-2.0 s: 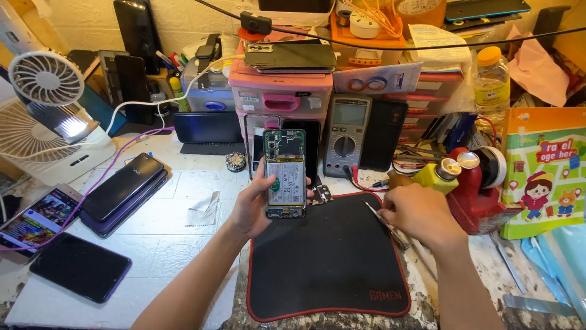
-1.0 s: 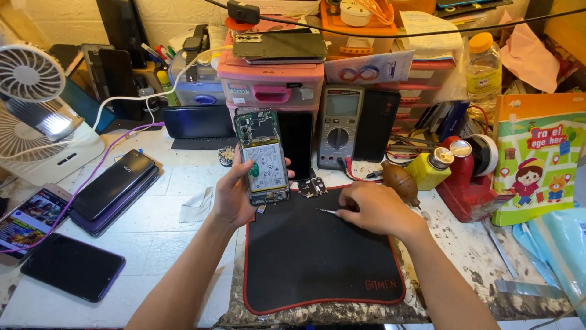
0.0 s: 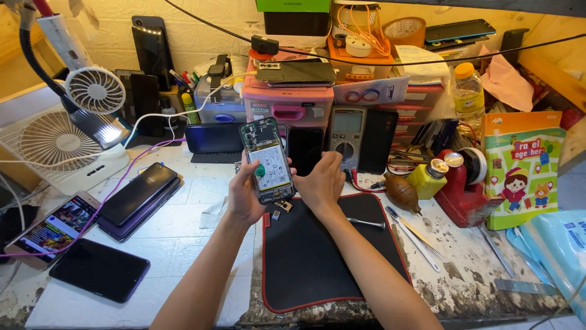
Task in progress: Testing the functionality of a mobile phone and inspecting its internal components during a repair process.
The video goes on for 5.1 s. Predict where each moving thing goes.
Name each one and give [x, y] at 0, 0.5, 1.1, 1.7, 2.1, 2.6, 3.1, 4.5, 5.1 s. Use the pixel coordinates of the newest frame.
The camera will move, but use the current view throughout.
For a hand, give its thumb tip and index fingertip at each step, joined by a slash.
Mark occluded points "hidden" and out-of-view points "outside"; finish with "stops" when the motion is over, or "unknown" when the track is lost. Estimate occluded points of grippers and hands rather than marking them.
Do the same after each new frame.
opened phone with exposed battery: [267, 160] [268, 161] [281, 166] [278, 165] stops
small silver screwdriver: [363, 222] [363, 222] [363, 222] [363, 222] [363, 222] [363, 222] [363, 222] [363, 222] [368, 211]
left hand: [258, 164]/[259, 141] [258, 163]/[261, 140] [272, 168]/[280, 147] [267, 167]/[271, 145] stops
right hand: [294, 175]/[322, 155] [299, 185]/[320, 156] [328, 141]/[325, 145] [309, 190]/[321, 160] [309, 185]/[320, 167] [303, 188]/[318, 166] [302, 189]/[320, 162] [333, 185]/[339, 185] [357, 232]/[361, 225]

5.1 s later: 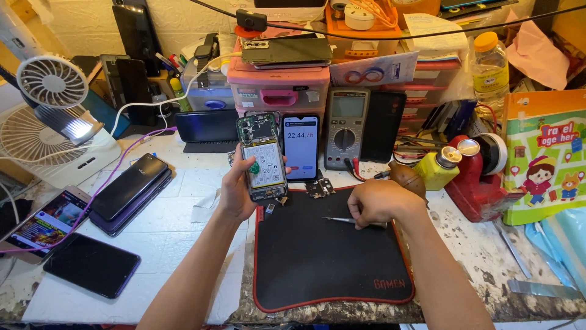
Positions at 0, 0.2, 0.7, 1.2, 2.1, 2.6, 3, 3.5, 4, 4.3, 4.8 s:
opened phone with exposed battery: [263, 157] [263, 158] [262, 156] [263, 157] [258, 155] [249, 151] [247, 151] [249, 152] [251, 154] [254, 155] [257, 156]
small silver screwdriver: [353, 221] [343, 223] [304, 217] [308, 212] [298, 176] [307, 196] [305, 197] [289, 191] [318, 165] [311, 172] [299, 197]
left hand: [253, 160]/[258, 137] [253, 160]/[259, 138] [252, 159]/[259, 135] [253, 159]/[258, 135] [248, 157]/[251, 134] [238, 153]/[241, 131] [238, 153]/[241, 132] [239, 154]/[242, 133] [242, 154]/[245, 132] [243, 155]/[249, 135] [253, 160]/[255, 137]
right hand: [355, 228]/[359, 221] [354, 230]/[356, 221] [301, 199]/[300, 185] [316, 199]/[316, 193] [317, 175]/[312, 177] [321, 178]/[307, 166] [316, 179]/[309, 167] [309, 166]/[300, 148] [327, 170]/[337, 144] [340, 175]/[329, 176] [323, 196]/[314, 190]

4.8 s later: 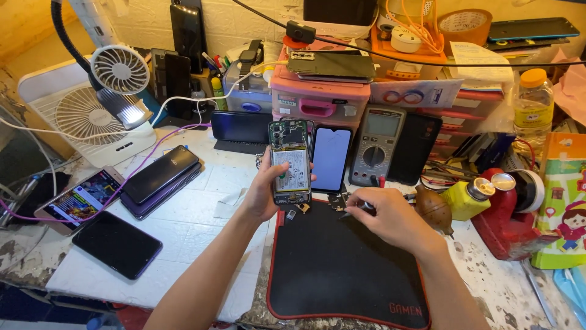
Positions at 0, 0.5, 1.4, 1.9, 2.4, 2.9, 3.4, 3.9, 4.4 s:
opened phone with exposed battery: [290, 162] [299, 169] [315, 183] [325, 196] [326, 199] [326, 201] [328, 207] stops
small silver screwdriver: [353, 211] [350, 198] [387, 191] [381, 191] [378, 191] [367, 186] [370, 186] [366, 190] [365, 189]
left hand: [287, 166]/[291, 144] [309, 174]/[303, 147] [323, 189]/[321, 163] [332, 202]/[332, 171] [333, 204]/[334, 174] [334, 208]/[333, 176] [336, 212]/[337, 183] stops
right hand: [351, 211]/[342, 204] [342, 206]/[344, 185] [373, 189]/[402, 194] [363, 184]/[385, 191] [359, 186]/[378, 192] [359, 190]/[366, 181] [363, 186]/[371, 178] [372, 183]/[370, 178] [368, 188]/[369, 180]

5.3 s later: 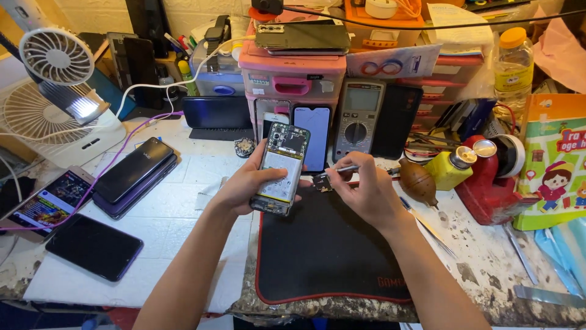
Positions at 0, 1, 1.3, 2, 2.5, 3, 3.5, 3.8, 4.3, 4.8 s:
opened phone with exposed battery: [281, 170] [271, 181] [264, 193] [258, 194] [282, 176] [304, 190] [305, 189] [306, 190] [306, 193] [305, 195]
small silver screwdriver: [344, 169] [359, 185] [370, 198] [370, 199] [365, 200] hidden hidden hidden hidden hidden
left hand: [287, 174]/[289, 140] [277, 187]/[284, 150] [267, 202]/[285, 166] [262, 203]/[280, 167] [284, 186]/[291, 148] [316, 193]/[314, 157] [314, 191]/[310, 152] [315, 190]/[310, 153] [316, 195]/[312, 158] [314, 192]/[314, 162]
right hand: [331, 174]/[343, 164] [350, 189]/[351, 170] [360, 202]/[362, 182] [359, 204]/[362, 184] [362, 204]/[356, 181] [328, 176]/[327, 170] [323, 175]/[320, 172] [319, 176]/[319, 175] [322, 176]/[321, 178] [314, 179]/[313, 178]

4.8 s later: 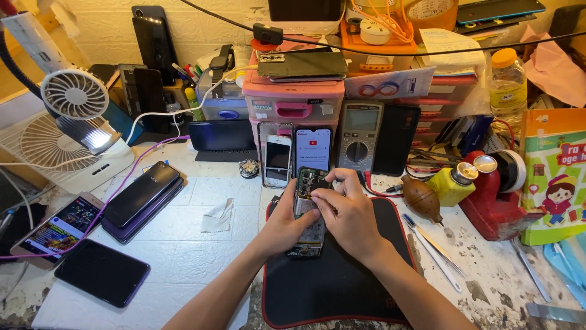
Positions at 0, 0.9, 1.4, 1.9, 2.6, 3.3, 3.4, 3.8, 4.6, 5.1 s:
left hand: [317, 209]/[316, 180] [317, 207]/[312, 174] [313, 206]/[304, 171] [314, 208]/[311, 173] [314, 207]/[312, 175] [325, 214]/[323, 187] [325, 214]/[324, 188] [326, 218]/[326, 192] [326, 222]/[330, 196] [325, 223]/[330, 198]
right hand: [317, 196]/[316, 196] [329, 197]/[323, 188] [325, 201]/[320, 191] [323, 198]/[318, 191] [318, 202]/[312, 189] [337, 186]/[332, 174] [338, 184]/[335, 174] [336, 182]/[334, 178] stops

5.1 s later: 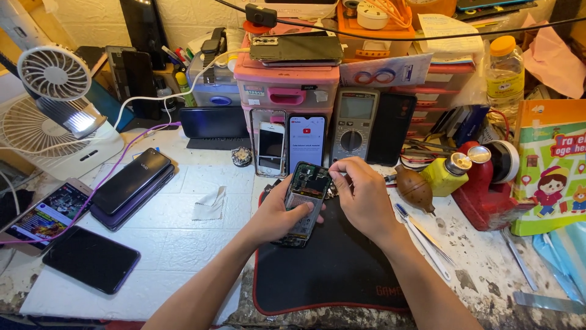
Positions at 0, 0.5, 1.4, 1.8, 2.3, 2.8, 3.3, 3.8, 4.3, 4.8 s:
opened phone with exposed battery: [302, 204] [298, 203] [302, 200] [301, 203] [296, 203] [289, 204] [282, 194] [266, 172] [256, 162] [263, 160]
left hand: [316, 213]/[322, 188] [315, 203]/[317, 186] [317, 202]/[316, 177] [316, 205]/[316, 179] [312, 209]/[316, 188] [308, 203]/[311, 190] [301, 185]/[299, 177] [278, 166]/[276, 155] [267, 155]/[264, 148] [272, 156]/[270, 147]
right hand: [333, 171]/[329, 171] [333, 173]/[326, 164] [321, 183]/[319, 175] [323, 187]/[320, 180] [326, 168]/[325, 163] [322, 153]/[313, 137] [327, 152]/[326, 130] [314, 148]/[331, 116] [322, 152]/[339, 121] [296, 174]/[282, 152]

